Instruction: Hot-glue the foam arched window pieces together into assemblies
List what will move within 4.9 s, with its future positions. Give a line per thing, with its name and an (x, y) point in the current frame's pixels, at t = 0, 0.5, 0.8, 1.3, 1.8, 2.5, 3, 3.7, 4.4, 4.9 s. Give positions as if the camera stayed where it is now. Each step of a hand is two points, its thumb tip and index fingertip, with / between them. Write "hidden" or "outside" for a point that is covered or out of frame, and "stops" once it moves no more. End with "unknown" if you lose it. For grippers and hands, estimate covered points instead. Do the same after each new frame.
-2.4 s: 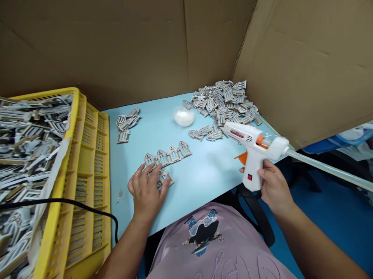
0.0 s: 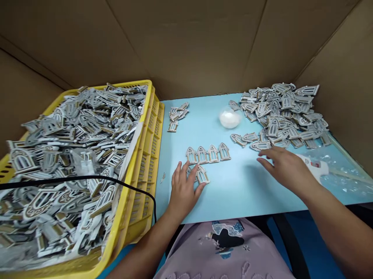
small stack of translucent panes: hidden hidden hidden (239, 111) (209, 167) (196, 181) hidden hidden hidden (208, 188)
left hand: (202, 181)/(197, 166) (202, 194)/(200, 178) (208, 198)/(210, 182) (216, 191)/(216, 175) (211, 167)/(215, 168) (201, 181)/(204, 181) (218, 206)/(220, 206) (218, 204)/(221, 204) (217, 204)/(221, 203) (211, 190)/(214, 192)
right hand: (260, 158)/(260, 156) (228, 118)/(231, 113) (229, 117)/(233, 115) (234, 111)/(237, 114) (211, 169)/(212, 164) (226, 166)/(219, 157) (218, 172)/(216, 172) (219, 172)/(215, 171) (222, 173)/(215, 169) (209, 192)/(214, 189)

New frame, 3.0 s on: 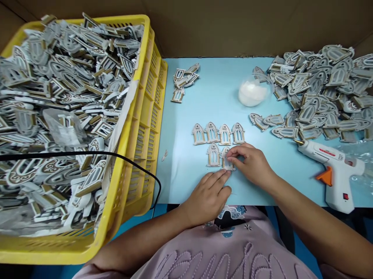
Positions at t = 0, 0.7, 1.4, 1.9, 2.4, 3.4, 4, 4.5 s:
small stack of translucent panes: hidden hidden hidden (219, 175) (213, 176) (208, 170) (204, 162) (198, 160)
left hand: (225, 194)/(227, 193) (225, 192)/(228, 191) (225, 191)/(229, 191) (223, 178)/(224, 180) (213, 178)/(215, 181) (214, 185)/(216, 184) (203, 165)/(204, 168) (203, 164)/(197, 168)
right hand: (230, 157)/(227, 157) (230, 157)/(225, 155) (235, 159)/(226, 153) (220, 181)/(226, 177) (218, 179)/(223, 180) (214, 152)/(212, 156) (209, 159)/(207, 153) (201, 163)/(203, 158)

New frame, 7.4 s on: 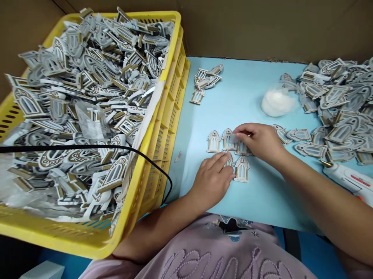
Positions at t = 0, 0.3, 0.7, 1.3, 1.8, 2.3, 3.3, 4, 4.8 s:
translucent window pane: hidden hidden hidden hidden hidden hidden hidden (268, 131) (256, 148)
left hand: (232, 173)/(231, 174) (233, 168)/(231, 168) (232, 168)/(232, 168) (238, 171)/(238, 172) (246, 174)/(246, 158) (243, 169)/(246, 156) (245, 170)/(245, 157) (251, 174)/(254, 161) (253, 171)/(261, 157)
right hand: (237, 136)/(233, 136) (231, 138)/(226, 139) (231, 139)/(227, 134) (244, 167)/(233, 165) (254, 140)/(248, 130) (247, 143)/(243, 140) (282, 99)/(281, 91) (271, 125)/(266, 127) (261, 142)/(252, 143)

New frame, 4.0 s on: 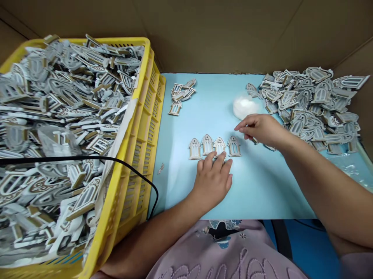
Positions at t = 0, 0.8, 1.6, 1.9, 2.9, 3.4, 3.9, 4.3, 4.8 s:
white hot glue gun: (320, 171) (320, 171) (320, 171) (320, 171) (319, 175) (321, 176) (339, 191) (344, 192) (351, 195)
clear plastic wrapper: (353, 169) (353, 169) (353, 169) (353, 169) (353, 169) (353, 169) (353, 169) (353, 169) outside
translucent window pane: (239, 133) (233, 149) (231, 149) hidden hidden hidden (228, 159) stops
left hand: (230, 174)/(232, 161) (232, 170)/(238, 156) (232, 170)/(237, 157) (228, 179)/(231, 164) (245, 196)/(248, 173) (250, 207)/(251, 184) (286, 194)/(287, 185) (319, 180)/(323, 187) (332, 183)/(333, 184)
right hand: (241, 128)/(238, 130) (236, 143)/(229, 145) (234, 150)/(235, 146) (230, 159)/(231, 155) (318, 192)/(329, 192) (318, 193)/(319, 188) (341, 220)/(332, 199) (353, 227)/(335, 201) (358, 229)/(344, 203)

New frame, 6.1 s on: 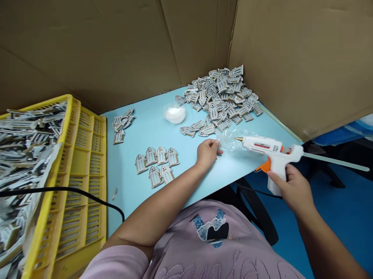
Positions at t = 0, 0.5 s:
clear plastic wrapper: (236, 142) (244, 141)
right hand: (269, 171)/(273, 165) (261, 173)/(272, 169)

